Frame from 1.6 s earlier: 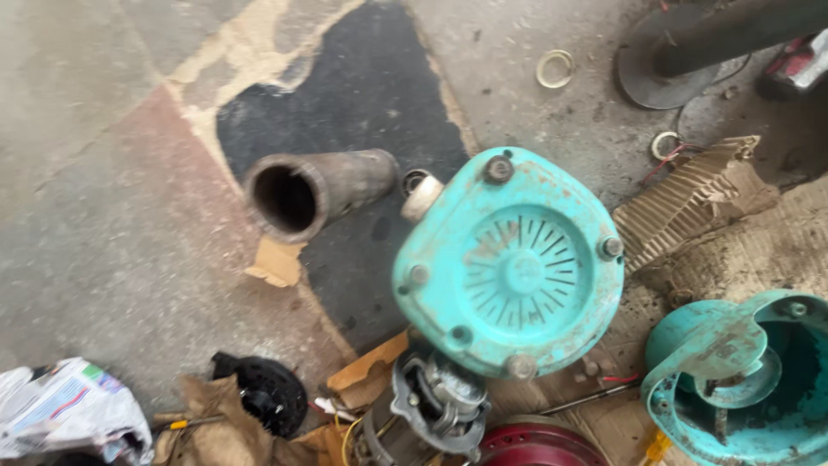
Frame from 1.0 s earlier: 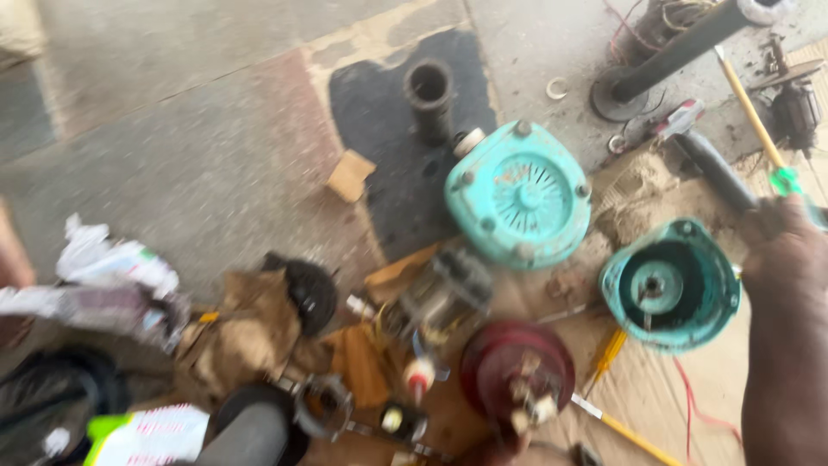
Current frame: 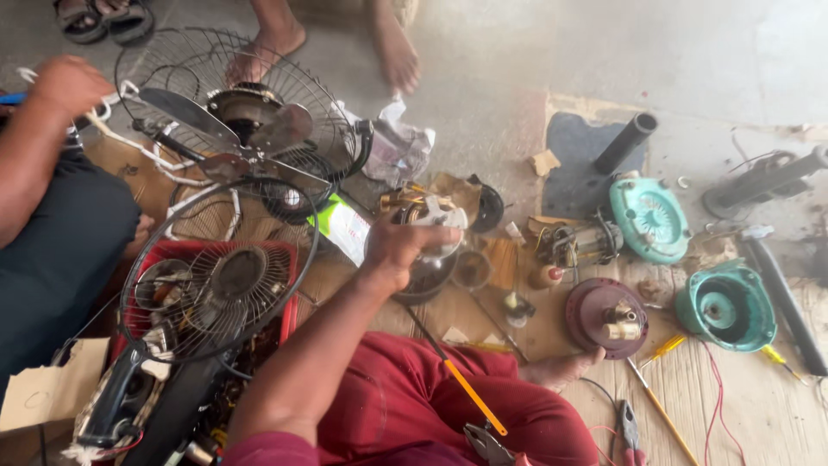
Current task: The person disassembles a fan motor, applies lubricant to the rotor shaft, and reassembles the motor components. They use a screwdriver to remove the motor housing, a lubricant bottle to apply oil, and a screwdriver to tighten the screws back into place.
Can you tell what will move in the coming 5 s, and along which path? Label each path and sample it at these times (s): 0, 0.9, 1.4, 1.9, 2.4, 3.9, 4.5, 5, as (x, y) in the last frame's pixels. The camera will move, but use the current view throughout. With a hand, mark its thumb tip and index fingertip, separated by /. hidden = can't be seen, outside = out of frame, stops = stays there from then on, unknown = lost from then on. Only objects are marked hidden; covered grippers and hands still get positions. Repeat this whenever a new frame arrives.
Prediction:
long yellow screwdriver with green handle: hidden (524, 382) (523, 373) (510, 372) (513, 374) (516, 367) (506, 376) (514, 372)
small metal fan motor with shaft: (427, 223) (426, 237) stops
left hand: (454, 234)/(451, 210) (446, 298)/(440, 220) (469, 278)/(440, 215) stops
right hand: (644, 418)/(643, 398) (558, 464)/(568, 435) (551, 464)/(563, 436) (539, 450)/(535, 433) (538, 445)/(528, 446) (550, 453)/(556, 439) (528, 456)/(518, 449) (543, 449)/(555, 434)

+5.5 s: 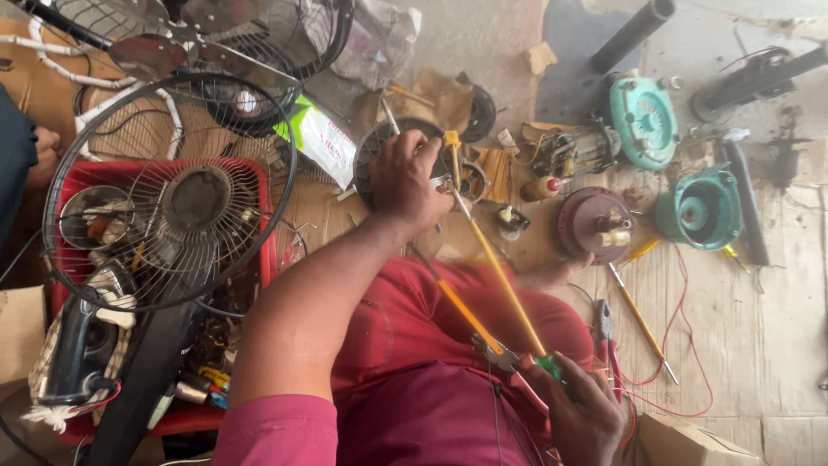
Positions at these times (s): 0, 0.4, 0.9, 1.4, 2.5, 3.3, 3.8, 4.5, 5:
long yellow screwdriver with green handle: (514, 300) (507, 300) (505, 309) (489, 299) (490, 302) (496, 293) (489, 283) (485, 291) (494, 282)
small metal fan motor with shaft: (415, 162) (409, 169) (421, 156) (413, 171) (418, 167) (415, 157) (412, 149) (414, 149) (418, 143)
left hand: (460, 199)/(437, 143) (447, 207)/(426, 147) (456, 169)/(441, 132) (453, 201)/(433, 149) (458, 199)/(436, 139) (451, 181)/(436, 124) (452, 181)/(434, 123) (446, 176)/(434, 121) (453, 176)/(436, 116)
right hand: (545, 374)/(537, 359) (549, 380)/(535, 358) (551, 370)/(519, 376) (527, 384)/(527, 356) (531, 391)/(527, 365) (533, 374)/(516, 352) (532, 363)/(534, 340) (535, 370)/(523, 354) (532, 361)/(515, 338)

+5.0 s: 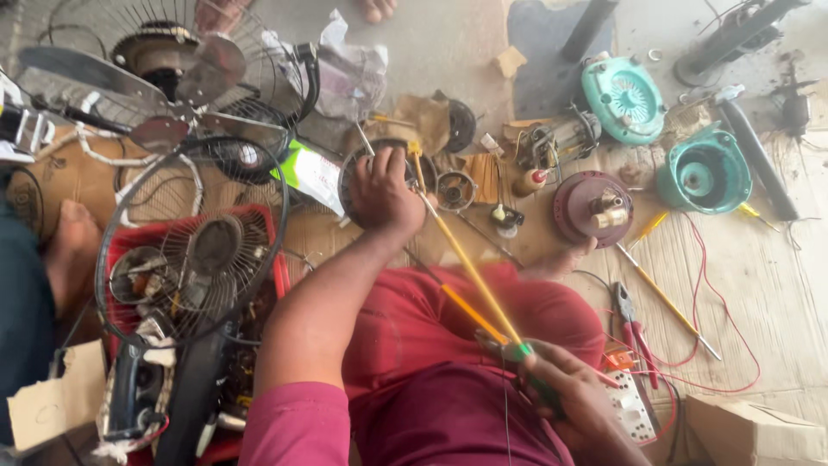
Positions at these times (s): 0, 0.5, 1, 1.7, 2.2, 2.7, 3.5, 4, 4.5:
long yellow screwdriver with green handle: (486, 295) (493, 290) (484, 292) (485, 302) (506, 300) (510, 278) (563, 267) (555, 245) (536, 264)
small metal fan motor with shaft: (389, 179) (388, 179) (388, 174) (388, 170) (389, 170) (397, 166) (397, 123) (398, 149) (393, 144)
left hand: (429, 201)/(400, 151) (433, 199)/(396, 145) (432, 196)/(399, 143) (420, 192)/(400, 141) (421, 189)/(399, 141) (430, 206)/(405, 135) (417, 133)/(373, 106) (413, 179)/(345, 133) (432, 179)/(427, 107)
right hand: (533, 368)/(518, 346) (530, 380)/(540, 353) (535, 410)/(543, 388) (543, 448)/(538, 420) (563, 417)/(549, 394) (567, 369)/(560, 332) (591, 359)/(587, 326) (589, 348)/(586, 317) (567, 353)/(569, 322)

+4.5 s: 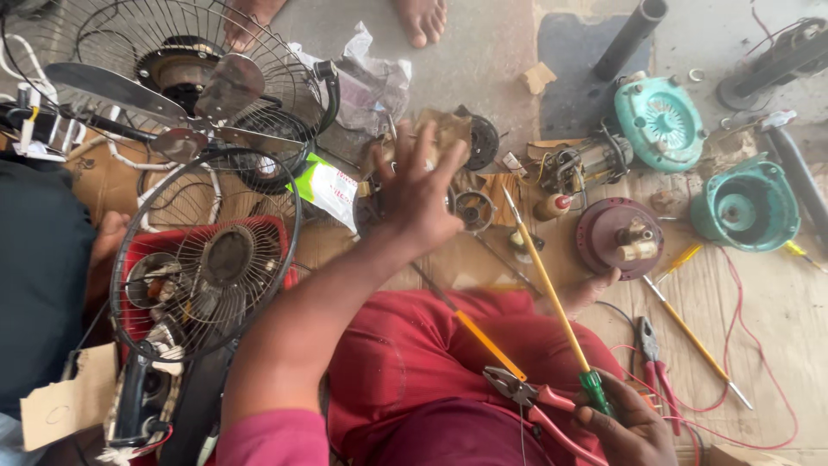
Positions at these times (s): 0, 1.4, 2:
long yellow screwdriver with green handle: (559, 311) (514, 314) (498, 323)
small metal fan motor with shaft: (411, 181) (400, 196) (394, 202)
left hand: (451, 219)/(450, 145) (456, 216)/(410, 170) (444, 215)/(403, 175)
right hand: (587, 416)/(591, 378) (554, 403)/(565, 374) (547, 379)/(522, 390)

